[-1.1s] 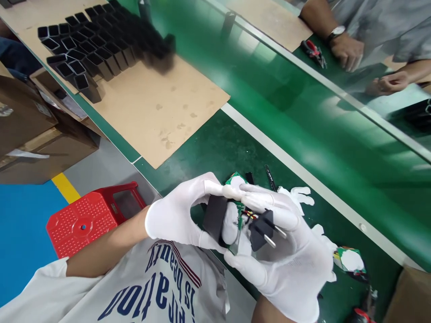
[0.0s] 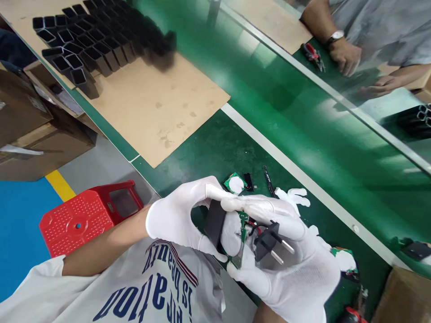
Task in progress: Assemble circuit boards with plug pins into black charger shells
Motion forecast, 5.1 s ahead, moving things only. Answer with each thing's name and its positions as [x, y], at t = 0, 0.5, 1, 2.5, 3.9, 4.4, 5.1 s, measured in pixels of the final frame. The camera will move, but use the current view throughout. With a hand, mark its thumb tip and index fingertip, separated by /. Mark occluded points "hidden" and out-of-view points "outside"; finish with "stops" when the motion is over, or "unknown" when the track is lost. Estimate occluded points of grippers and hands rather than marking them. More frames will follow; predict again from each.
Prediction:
black charger shell: [214, 223] [215, 224] [215, 225] [215, 244] [276, 297] [231, 259] [230, 251]
green circuit board with plug pins: [238, 236] [232, 229] [228, 227] [237, 250] outside [280, 292] [271, 285]
left hand: [221, 284]/[238, 208] [224, 271]/[231, 207] [228, 248]/[238, 206] [223, 271]/[247, 229] [271, 312]/[319, 286] [240, 301]/[262, 235] [241, 286]/[286, 244]
right hand: [215, 253]/[247, 212] [208, 241]/[231, 205] [232, 222]/[235, 212] [262, 244]/[267, 220] outside/[350, 308] [251, 309]/[291, 262] [246, 278]/[297, 257]

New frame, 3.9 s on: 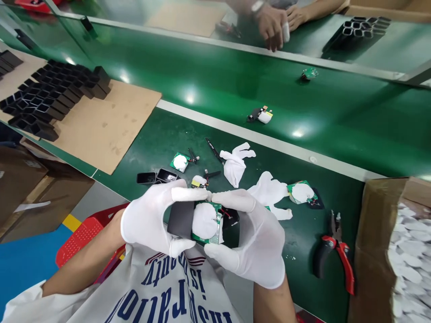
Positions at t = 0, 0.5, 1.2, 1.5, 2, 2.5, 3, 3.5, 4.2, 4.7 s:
black charger shell: [181, 220] [132, 201] [114, 190] [118, 193] [123, 195] [119, 193] [121, 194] [131, 196] [131, 197] [141, 197]
green circuit board with plug pins: [209, 223] [140, 201] [109, 190] [114, 192] [121, 194] [119, 192] [124, 193] [127, 192] [122, 192] [104, 190]
left hand: [190, 237]/[206, 197] [150, 232]/[138, 171] [134, 214]/[116, 161] [130, 218]/[136, 171] [138, 226]/[130, 166] [135, 226]/[121, 164] [135, 229]/[128, 166] [147, 220]/[134, 166] [144, 218]/[135, 173] [149, 220]/[152, 170]
right hand: [197, 241]/[212, 200] [127, 221]/[146, 178] [122, 202]/[95, 159] [122, 208]/[99, 168] [130, 209]/[105, 171] [128, 208]/[105, 165] [132, 207]/[112, 168] [129, 205]/[117, 171] [118, 217]/[111, 172] [99, 225]/[102, 165]

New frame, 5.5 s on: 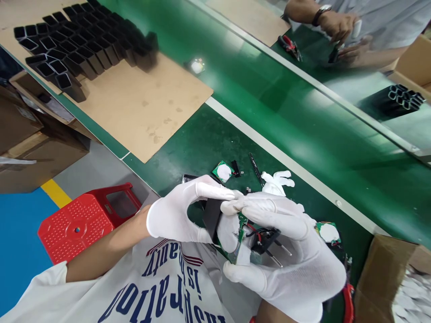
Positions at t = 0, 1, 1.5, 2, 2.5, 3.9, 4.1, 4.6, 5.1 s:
green circuit board with plug pins: [235, 232] [234, 232] [233, 231] [232, 230] [232, 233] [224, 232] [225, 233] [234, 241] [232, 240]
left hand: [228, 246]/[248, 197] [222, 248]/[237, 198] [226, 259]/[241, 202] [225, 263]/[241, 201] [220, 251]/[234, 197] [215, 252]/[232, 205] [212, 248]/[227, 201] [214, 245]/[236, 201] [211, 244]/[232, 204]
right hand: [212, 260]/[245, 210] [212, 257]/[241, 206] [210, 256]/[238, 205] [210, 256]/[238, 206] [210, 258]/[238, 210] [200, 265]/[233, 202] [203, 249]/[233, 214] [209, 267]/[244, 215] [206, 266]/[241, 214]

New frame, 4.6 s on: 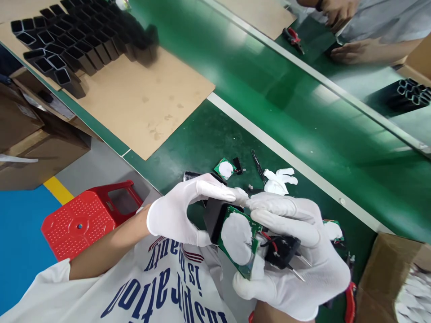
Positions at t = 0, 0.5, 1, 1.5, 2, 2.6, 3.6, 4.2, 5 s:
green circuit board with plug pins: [241, 239] [238, 238] [235, 238] [234, 237] [234, 235] [234, 234] [229, 227] [230, 227] [238, 237]
right hand: [215, 266]/[251, 212] [211, 265]/[248, 211] [209, 261]/[244, 211] [211, 265]/[243, 212] [210, 262]/[238, 211] [211, 256]/[237, 208] [200, 244]/[225, 197] [204, 235]/[228, 205] [211, 264]/[248, 207]

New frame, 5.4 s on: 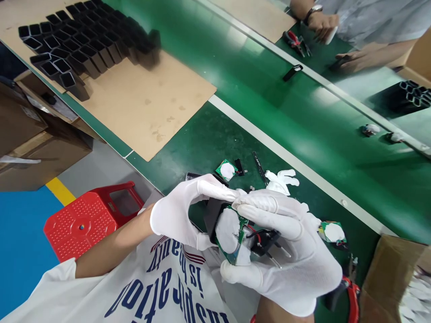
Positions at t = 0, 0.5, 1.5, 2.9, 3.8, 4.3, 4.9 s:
black charger shell: [212, 219] [209, 218] [210, 219] [172, 230] [178, 141] [170, 139] [168, 139]
green circuit board with plug pins: [233, 232] [228, 227] [225, 225] [184, 232] [199, 128] hidden hidden
left hand: [215, 247]/[233, 202] [209, 237]/[227, 197] [218, 253]/[227, 200] [198, 257]/[192, 218] [189, 151]/[177, 108] [159, 136]/[175, 86] [160, 146]/[170, 106]
right hand: [208, 256]/[241, 206] [205, 244]/[229, 203] [200, 238]/[222, 200] [195, 245]/[195, 282] [184, 154]/[196, 140] [180, 140]/[160, 133] [177, 137]/[166, 132]

